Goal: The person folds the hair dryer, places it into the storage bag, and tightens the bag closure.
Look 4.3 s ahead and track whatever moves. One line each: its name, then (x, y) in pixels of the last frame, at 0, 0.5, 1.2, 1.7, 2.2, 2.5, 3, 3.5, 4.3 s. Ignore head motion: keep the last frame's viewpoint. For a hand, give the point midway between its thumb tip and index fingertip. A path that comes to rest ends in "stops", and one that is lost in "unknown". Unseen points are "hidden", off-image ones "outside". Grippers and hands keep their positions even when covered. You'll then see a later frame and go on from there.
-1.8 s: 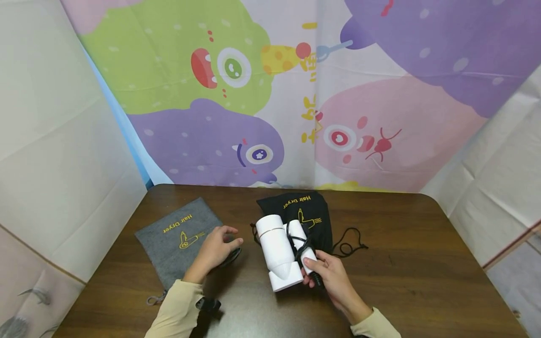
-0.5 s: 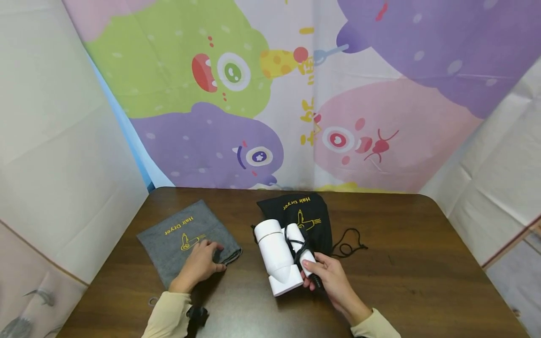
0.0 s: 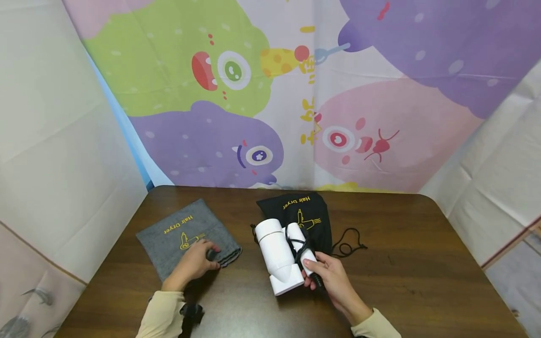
white folded hair dryer: (285, 255) (285, 256) (284, 257) (285, 258) (282, 261) (278, 263) (274, 265) (271, 269) (265, 278)
gray drawstring bag: (186, 243) (187, 243) (188, 243) (188, 243) (195, 246) (200, 246) (208, 247) (215, 248) (221, 248)
left hand: (219, 256) (217, 254) (219, 256) (215, 255) (224, 245) (229, 241) (237, 234) (244, 232) (254, 235)
right hand: (299, 258) (299, 257) (298, 257) (299, 258) (296, 260) (292, 262) (287, 264) (283, 265) (272, 269)

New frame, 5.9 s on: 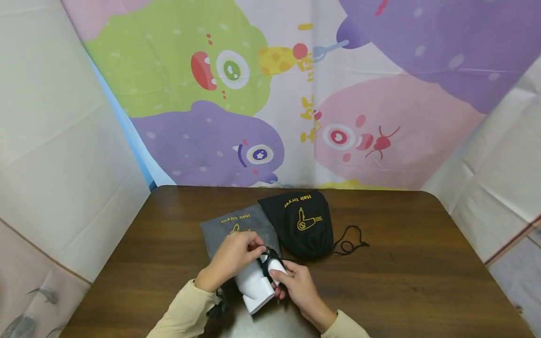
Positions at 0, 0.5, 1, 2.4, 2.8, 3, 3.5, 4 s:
gray drawstring bag: (239, 240) (239, 238) (238, 235) (242, 245) (243, 247) stops
left hand: (262, 245) (252, 249) (253, 255) (269, 266) (268, 263) (269, 263) (270, 267) (271, 268)

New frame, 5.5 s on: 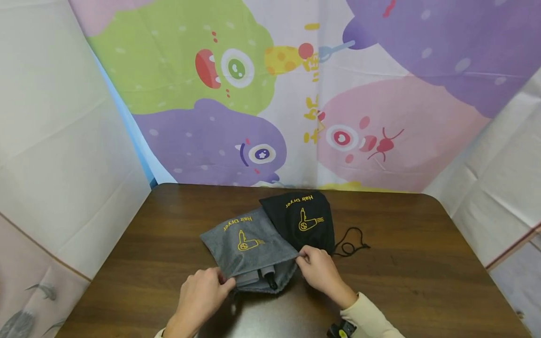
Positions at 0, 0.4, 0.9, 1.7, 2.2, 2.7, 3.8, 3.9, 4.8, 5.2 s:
white folded hair dryer: (254, 276) (253, 272) (248, 263) (250, 260) (253, 267) (253, 267) hidden hidden hidden hidden
left hand: (230, 276) (227, 266) (224, 264) (239, 275) (228, 282) (216, 281) (187, 268) (190, 263) (200, 251) (178, 254)
right hand: (294, 256) (290, 252) (284, 247) (274, 256) (283, 257) (292, 259) (320, 248) (318, 246) (303, 253) (321, 249)

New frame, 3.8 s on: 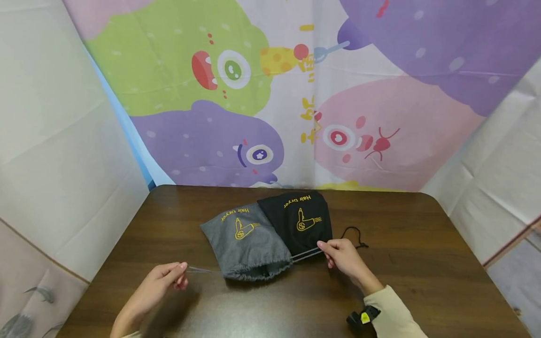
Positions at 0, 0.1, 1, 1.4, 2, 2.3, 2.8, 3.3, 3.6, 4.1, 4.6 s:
left hand: (186, 269) (188, 264) (198, 252) (176, 255) (185, 249) (198, 246) (214, 250) (207, 260) (205, 258) (210, 245) unknown
right hand: (318, 248) (315, 246) (301, 253) (319, 249) (318, 247) (308, 248) (289, 252) (291, 254) (294, 255) (296, 251) unknown

